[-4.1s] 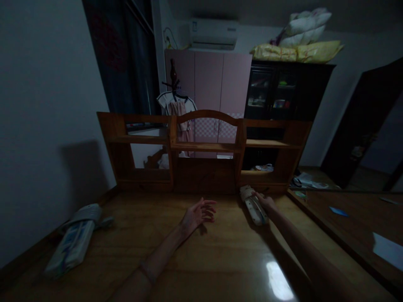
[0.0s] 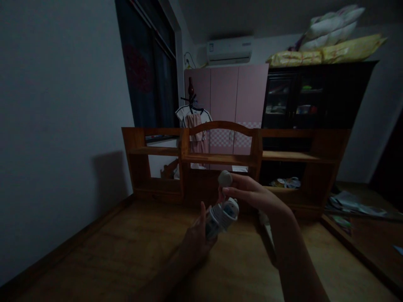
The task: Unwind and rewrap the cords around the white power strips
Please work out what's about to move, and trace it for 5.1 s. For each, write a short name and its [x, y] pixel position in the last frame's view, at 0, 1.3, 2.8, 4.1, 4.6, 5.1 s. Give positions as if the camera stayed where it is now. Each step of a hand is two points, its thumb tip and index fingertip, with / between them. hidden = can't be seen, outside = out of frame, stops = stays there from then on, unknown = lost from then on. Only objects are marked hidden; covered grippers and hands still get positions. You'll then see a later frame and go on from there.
white power strip with blue sockets and cord: [219, 220] [206, 213] [228, 226] [226, 226] [198, 216] [204, 213]
left hand: [214, 234]/[202, 204] [210, 222]/[197, 204] [218, 241]/[219, 213] [218, 244]/[222, 215] [202, 215]/[191, 202] [210, 221]/[196, 201]
right hand: [225, 191]/[222, 192] [264, 168]/[255, 174] [223, 205]/[223, 193] [267, 162]/[262, 164] [279, 162]/[272, 162] [258, 163]/[253, 164]

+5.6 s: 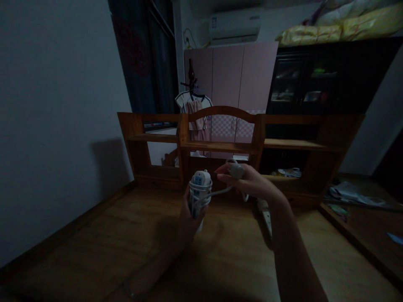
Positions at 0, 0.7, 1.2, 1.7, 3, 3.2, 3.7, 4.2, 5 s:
white power strip with blue sockets and cord: [200, 195] [189, 195] [196, 191] [229, 221] [184, 194] [186, 193] [191, 191] [215, 204] [210, 205]
left hand: [206, 205]/[190, 188] [196, 201]/[182, 189] [204, 204]/[183, 186] unknown
right hand: [221, 177]/[219, 176] [220, 212]/[231, 208] [234, 170]/[240, 173] [234, 155]/[237, 168] [215, 200]/[216, 199] [214, 197]/[218, 195] [217, 215]/[217, 192] [237, 206]/[229, 203] [212, 223]/[212, 216]

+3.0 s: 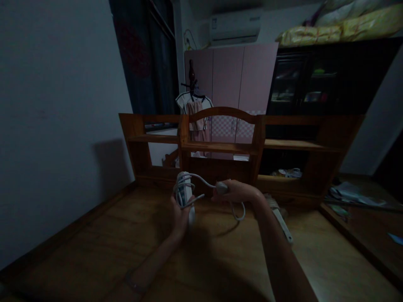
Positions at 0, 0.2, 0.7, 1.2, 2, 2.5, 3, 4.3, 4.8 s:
white power strip with blue sockets and cord: [185, 195] [187, 194] [192, 192] [216, 204] [211, 205] [250, 279] [233, 225] [202, 198] [235, 232]
left hand: [192, 197]/[178, 190] [193, 197]/[179, 188] [199, 203]/[184, 189] [211, 218]/[208, 196] [214, 226]/[195, 195] [226, 272]/[237, 254] [219, 243]/[224, 214] [206, 215]/[188, 192] [217, 246]/[230, 243]
right hand: [215, 200]/[217, 199] [214, 197]/[219, 196] [217, 215]/[218, 193] [237, 207]/[230, 204] [213, 223]/[213, 216] [229, 211]/[229, 200] [241, 205]/[240, 210] [229, 211]/[224, 232] unknown

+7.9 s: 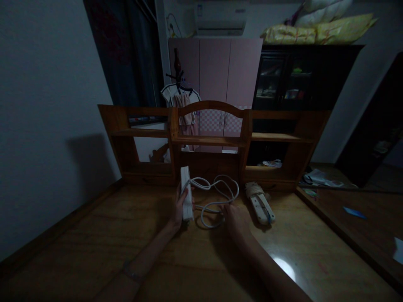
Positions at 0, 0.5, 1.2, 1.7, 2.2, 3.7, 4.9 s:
white power strip with blue sockets and cord: [186, 193] [189, 192] [195, 191] [201, 190] [207, 194] [188, 193] [206, 200]
right hand: [221, 206]/[223, 213] [214, 218]/[214, 224] [213, 214]/[209, 214] [218, 206]/[217, 192] [218, 207]/[217, 190] [228, 198]/[228, 205] [231, 179]/[227, 185]

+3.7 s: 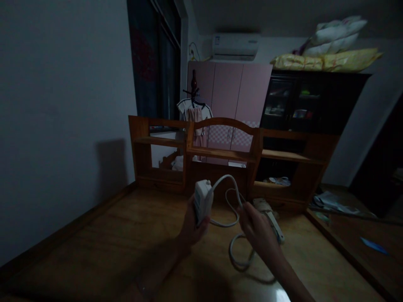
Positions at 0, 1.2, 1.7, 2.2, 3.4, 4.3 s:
white power strip with blue sockets and cord: [203, 202] [218, 211] [224, 214] [224, 215] [216, 206] [224, 216]
left hand: [208, 217]/[198, 195] [221, 227]/[210, 201] [225, 227]/[220, 198] [226, 228]/[221, 200] [219, 214]/[214, 193] [219, 230]/[229, 211]
right hand: [240, 212]/[240, 218] [243, 194]/[238, 199] [250, 193]/[244, 196] [249, 194]/[243, 197] [223, 214]/[219, 211] [241, 208]/[239, 205]

